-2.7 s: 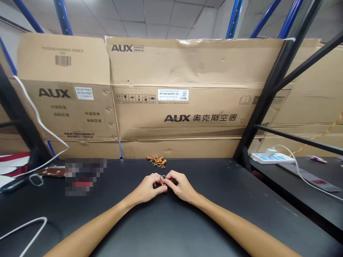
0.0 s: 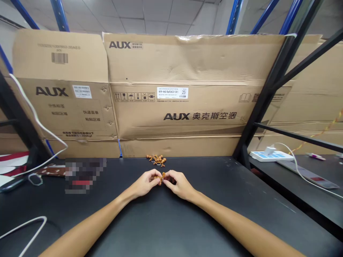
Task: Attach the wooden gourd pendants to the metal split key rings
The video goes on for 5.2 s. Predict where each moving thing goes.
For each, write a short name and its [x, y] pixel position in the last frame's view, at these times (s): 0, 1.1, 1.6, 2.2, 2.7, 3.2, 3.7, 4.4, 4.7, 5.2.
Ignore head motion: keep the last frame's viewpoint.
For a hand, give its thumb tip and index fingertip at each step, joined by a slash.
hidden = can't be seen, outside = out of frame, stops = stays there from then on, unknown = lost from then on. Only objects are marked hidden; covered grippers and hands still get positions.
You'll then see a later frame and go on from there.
wooden gourd pendant: [163, 176] [165, 181] [164, 179] [163, 178] [154, 166] [154, 166] [154, 166] [154, 166] [154, 166] hidden
metal split key ring: hidden hidden hidden [166, 178] [162, 172] [159, 166] [159, 166] [159, 166] [159, 166] hidden
left hand: [163, 179]/[163, 180] [163, 180]/[164, 182] [164, 182]/[164, 183] [162, 178]/[162, 178] [161, 183]/[160, 178] [160, 183]/[159, 174] [159, 183]/[159, 174] [160, 183]/[160, 175] [159, 183]/[159, 175] [162, 174]/[161, 162]
right hand: [164, 180]/[163, 180] [165, 183]/[165, 185] [168, 177]/[168, 180] [168, 172]/[170, 182] [164, 183]/[162, 176] [165, 186]/[163, 172] [165, 185]/[163, 173] unknown

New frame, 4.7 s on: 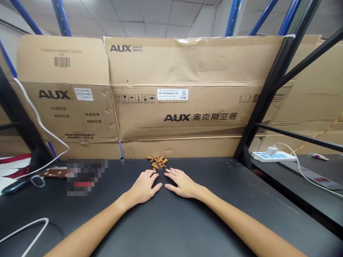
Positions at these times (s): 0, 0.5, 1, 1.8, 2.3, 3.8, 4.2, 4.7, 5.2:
wooden gourd pendant: [155, 166] hidden hidden [168, 178] [167, 180] [168, 184] [167, 180] [166, 181] [172, 174]
metal split key ring: [160, 167] hidden hidden hidden hidden hidden [163, 183] [162, 182] hidden
left hand: [161, 184]/[161, 176] [163, 175]/[163, 163] [163, 177]/[166, 169] [159, 179]/[161, 174] [165, 183]/[165, 184] [167, 189]/[165, 190] [163, 184]/[165, 188] [164, 184]/[164, 188] [155, 177]/[153, 181]
right hand: [167, 186]/[164, 174] [166, 186]/[164, 174] [168, 182]/[168, 174] [169, 176]/[168, 177] [167, 177]/[167, 178] [166, 187]/[165, 187] [168, 180]/[167, 182] [166, 181]/[165, 183] [174, 177]/[172, 178]

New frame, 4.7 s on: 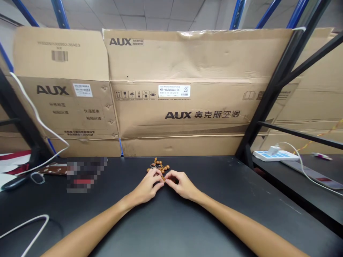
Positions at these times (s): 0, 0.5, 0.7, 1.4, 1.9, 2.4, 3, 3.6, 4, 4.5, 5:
wooden gourd pendant: [167, 179] [172, 172] [175, 170] hidden hidden [183, 172] stops
wooden gourd pendant: hidden hidden [153, 173] [153, 173] [155, 183] [163, 185] [167, 183] [169, 185] [170, 178] [169, 183] [169, 183]
metal split key ring: [162, 180] hidden hidden hidden [139, 171] stops
metal split key ring: hidden hidden [152, 175] [152, 175] [155, 180] [159, 187] hidden hidden [162, 180] hidden hidden
left hand: [164, 182]/[164, 187] [155, 174]/[153, 179] [149, 168]/[146, 173] [144, 169]/[147, 166] [159, 187]/[163, 184] [164, 192]/[164, 180] [163, 188]/[164, 185] [164, 182]/[166, 187] [161, 177]/[162, 182] [160, 180]/[162, 181] [161, 181]/[161, 181]
right hand: [167, 179]/[165, 181] [174, 175]/[172, 176] [176, 173]/[174, 174] [177, 172]/[176, 172] [169, 181]/[164, 177] [164, 187]/[160, 184] [166, 177]/[165, 179] [165, 177]/[166, 178] [168, 179]/[166, 182] [164, 185]/[166, 191] [164, 184]/[166, 191]

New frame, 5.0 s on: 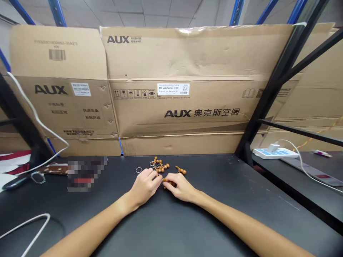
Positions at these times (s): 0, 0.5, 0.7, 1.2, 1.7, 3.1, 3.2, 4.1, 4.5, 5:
wooden gourd pendant: [168, 181] [167, 182] [166, 182] [165, 184] [173, 173] hidden hidden hidden hidden hidden
wooden gourd pendant: [160, 170] [160, 170] [160, 170] [160, 170] [160, 170] [166, 181] [166, 181] [169, 178] [170, 177] [173, 174]
metal split key ring: hidden hidden [160, 180] [158, 177] hidden [141, 171] stops
metal split key ring: hidden hidden hidden hidden [155, 169] hidden hidden [163, 181] stops
left hand: [160, 180]/[161, 180] [160, 181]/[159, 184] [158, 178]/[157, 182] [157, 175]/[155, 182] [145, 167]/[140, 173] [163, 186]/[162, 186] stops
right hand: [164, 183]/[166, 189] [163, 184]/[164, 189] [164, 185]/[163, 190] [164, 186]/[165, 192] [174, 172]/[172, 172] [166, 182]/[167, 183] [166, 182]/[167, 182] [168, 180]/[165, 179] [169, 178]/[167, 177] [171, 175]/[170, 174]

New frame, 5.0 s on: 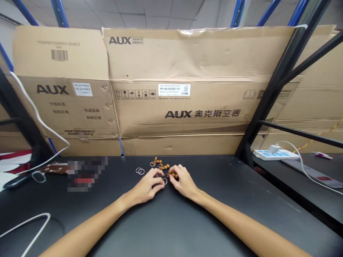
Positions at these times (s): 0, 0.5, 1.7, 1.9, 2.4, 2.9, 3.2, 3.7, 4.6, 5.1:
wooden gourd pendant: [166, 166] [166, 166] [164, 181] [165, 181] [167, 179] [165, 180] [165, 182] [166, 178] [167, 177] [170, 172]
metal split key ring: [164, 181] hidden [146, 168] stops
metal split key ring: hidden hidden hidden hidden [163, 181] [163, 180] [163, 180] [162, 179] [163, 180] [146, 167]
left hand: [163, 185]/[164, 188] [152, 172]/[156, 166] [162, 182]/[160, 185] [160, 178]/[161, 183] [161, 180]/[162, 184] [162, 182]/[163, 186] [163, 184]/[162, 186] [162, 182]/[162, 186] [163, 183]/[164, 186] [151, 173]/[148, 176]
right hand: [171, 175]/[170, 175] [171, 173]/[169, 174] [168, 179]/[167, 181] [167, 179]/[167, 181] [167, 180]/[167, 182] [167, 180]/[167, 182] [166, 181]/[166, 184] [167, 179]/[168, 182] [168, 177]/[168, 180] [170, 174]/[170, 176]

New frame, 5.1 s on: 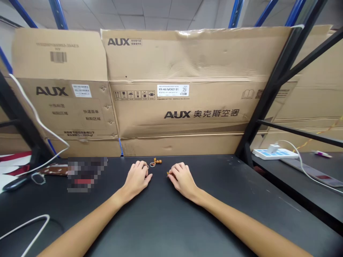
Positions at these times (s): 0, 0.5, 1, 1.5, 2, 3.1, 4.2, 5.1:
wooden gourd pendant: [158, 161] [158, 161] [158, 161] [160, 173] [164, 181] [163, 182] [165, 183] [169, 184]
metal split key ring: [146, 167] [143, 171] [141, 174] [138, 178] stops
metal split key ring: [152, 164] [152, 164] [153, 164] [158, 173] [164, 183] hidden hidden [159, 185]
left hand: [151, 173]/[147, 176] [155, 177]/[157, 177] [150, 172]/[155, 168] [162, 186]/[167, 184] [163, 187]/[163, 186] [160, 177]/[161, 182] [163, 180]/[165, 184] [163, 182]/[162, 183]
right hand: [169, 174]/[170, 176] [172, 173]/[170, 173] [173, 172]/[169, 172] [170, 178]/[165, 169] [168, 179]/[168, 181] [166, 180]/[163, 182] [162, 184]/[167, 186] [164, 185]/[166, 186]

